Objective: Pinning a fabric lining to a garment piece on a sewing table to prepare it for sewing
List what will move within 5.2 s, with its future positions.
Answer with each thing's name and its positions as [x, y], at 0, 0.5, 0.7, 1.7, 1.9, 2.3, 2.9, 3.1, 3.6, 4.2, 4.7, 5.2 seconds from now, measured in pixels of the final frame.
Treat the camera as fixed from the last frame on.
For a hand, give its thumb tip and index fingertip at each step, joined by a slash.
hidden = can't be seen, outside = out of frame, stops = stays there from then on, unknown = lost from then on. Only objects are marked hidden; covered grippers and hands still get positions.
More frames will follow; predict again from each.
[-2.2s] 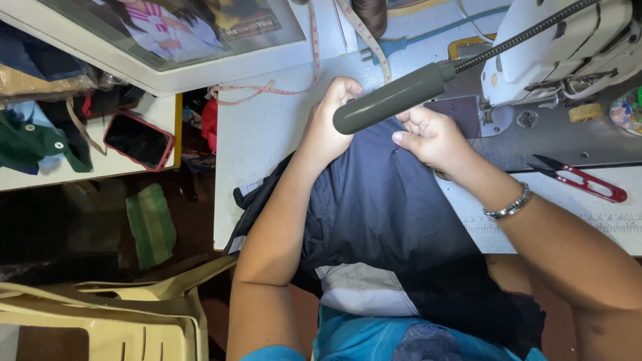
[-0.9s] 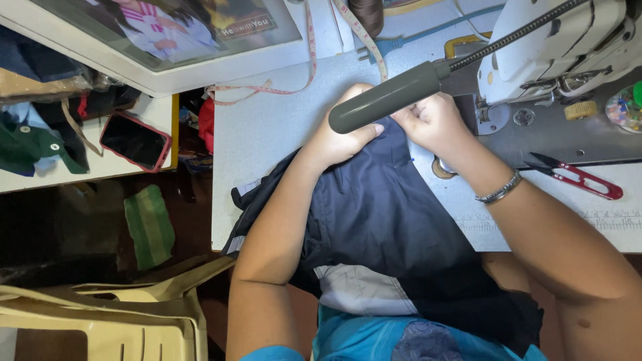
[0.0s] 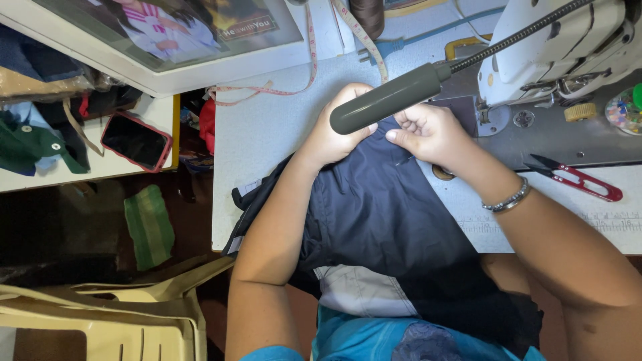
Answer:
yellow-headed sewing pin: hidden [386, 128] [384, 138] hidden hidden [396, 178] [402, 178] stops
left hand: [377, 125]/[376, 93] [378, 125]/[378, 107] [371, 123]/[374, 120] [383, 126]/[385, 96] [382, 125]/[384, 94] [368, 116]/[369, 87] [374, 121]/[372, 89] [380, 125]/[378, 91] [365, 131]/[375, 105] [374, 117]/[372, 103] [379, 118]/[375, 103] [380, 108]/[370, 95]
right hand: [390, 131]/[397, 128] [396, 129]/[393, 123] [400, 129]/[396, 128] [395, 111]/[399, 114] [402, 101]/[407, 107] [399, 170]/[406, 167] [380, 121]/[394, 115] [382, 104]/[389, 109] [384, 109]/[389, 117] [389, 107]/[393, 121] [388, 102]/[387, 110] [389, 101]/[387, 108]

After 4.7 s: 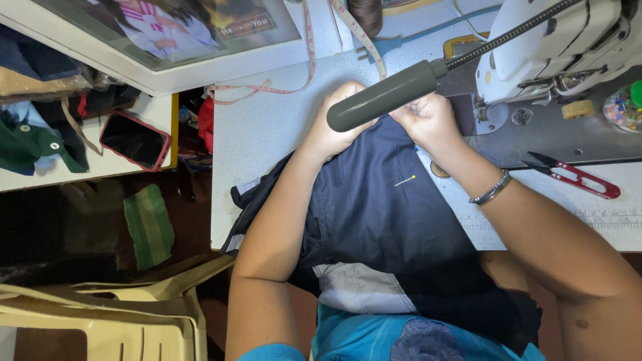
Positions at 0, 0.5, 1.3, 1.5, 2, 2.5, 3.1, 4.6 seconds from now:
left hand: [379, 117]/[374, 101] [379, 106]/[369, 93] [380, 118]/[381, 98] [383, 118]/[381, 97] [380, 116]/[382, 95] [364, 101]/[360, 96] [357, 105]/[360, 95] [362, 90]/[356, 73]
right hand: [388, 100]/[387, 108] [389, 100]/[387, 106] [393, 103]/[395, 114] [388, 103]/[392, 111] [389, 101]/[388, 109] [390, 141]/[384, 107] [386, 143]/[379, 103] [362, 184]/[366, 137]

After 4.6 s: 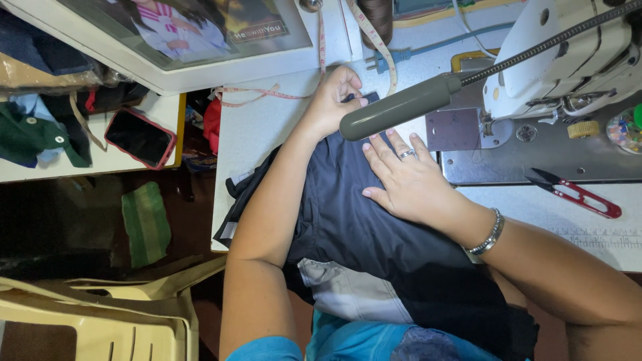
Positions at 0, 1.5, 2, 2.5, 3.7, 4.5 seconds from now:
yellow-headed sewing pin: [402, 189] [402, 189] [402, 189] [402, 189] [369, 189] hidden
left hand: [365, 101]/[360, 83] [358, 102]/[357, 93] [361, 108]/[369, 107] [363, 111]/[368, 116] [362, 117]/[367, 104] [359, 108]/[364, 93]
right hand: [362, 192]/[367, 146] [361, 194]/[366, 148] [363, 196]/[367, 150] [397, 155]/[382, 144] [387, 172]/[388, 166] [371, 112]/[364, 123]

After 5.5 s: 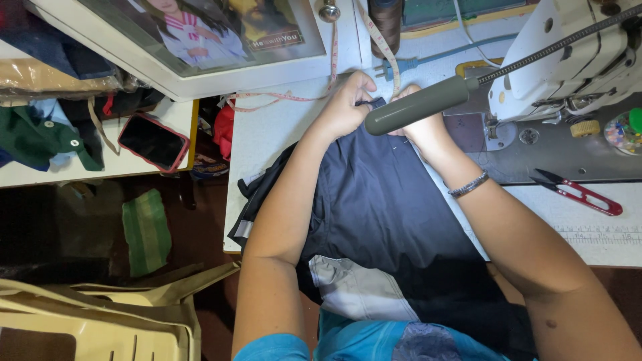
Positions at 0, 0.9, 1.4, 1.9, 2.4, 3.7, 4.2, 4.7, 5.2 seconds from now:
yellow-headed sewing pin: hidden hidden hidden hidden hidden hidden [389, 94] [291, 93] [291, 93]
left hand: [370, 107]/[373, 88] [378, 105]/[376, 84] [377, 105]/[375, 86] [373, 109]/[374, 81] [374, 105]/[372, 79] [378, 102]/[378, 81] [369, 87]/[373, 86] [357, 84]/[361, 81] [338, 73]/[341, 73]
right hand: [379, 107]/[375, 114] [375, 104]/[372, 109] [374, 99]/[373, 103] [385, 99]/[385, 101] [381, 96]/[383, 97] [380, 97]/[386, 95] [376, 108]/[378, 100] [376, 126]/[375, 99] [385, 140]/[404, 128]

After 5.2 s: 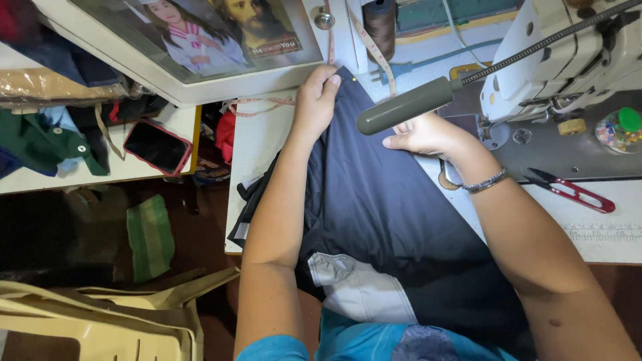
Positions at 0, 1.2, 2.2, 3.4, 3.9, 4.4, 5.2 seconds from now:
navy shorts with white pocket lining: [383, 216] [386, 189] [389, 186] [392, 192] [395, 193] stops
left hand: [335, 78]/[339, 78] [174, 15]/[176, 14] [491, 235]/[507, 192] [525, 299]/[526, 293] [525, 293]/[522, 291] [517, 289]/[521, 292] [521, 297]/[527, 299]
right hand: [382, 142]/[400, 130] [589, 168]/[588, 166] [534, 292]/[538, 283] [536, 276]/[531, 277] [528, 282]/[536, 267] [528, 283]/[539, 265] [532, 286]/[550, 269]

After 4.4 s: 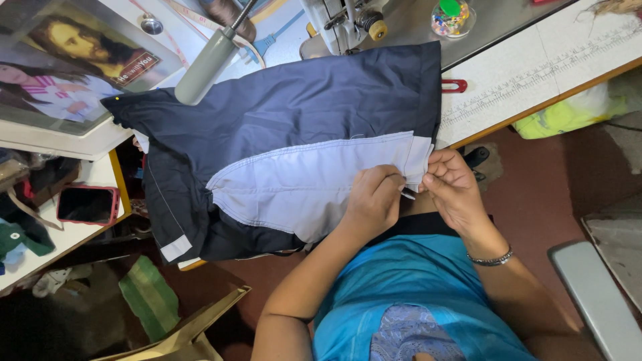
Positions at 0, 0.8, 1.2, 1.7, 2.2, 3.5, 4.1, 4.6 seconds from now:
left hand: [399, 182]/[403, 183] [402, 186]/[407, 186] [401, 188]/[402, 189] [407, 193]/[405, 187] [392, 195]/[394, 190] [398, 201]/[399, 198] [405, 196]/[405, 197] [410, 198]/[406, 196]
right hand: [425, 176]/[430, 158] [424, 177]/[434, 156] [425, 176]/[434, 159] [424, 178]/[434, 160] [420, 164]/[426, 134] [432, 141]/[424, 137] [426, 139]/[422, 134] [429, 127]/[421, 107]

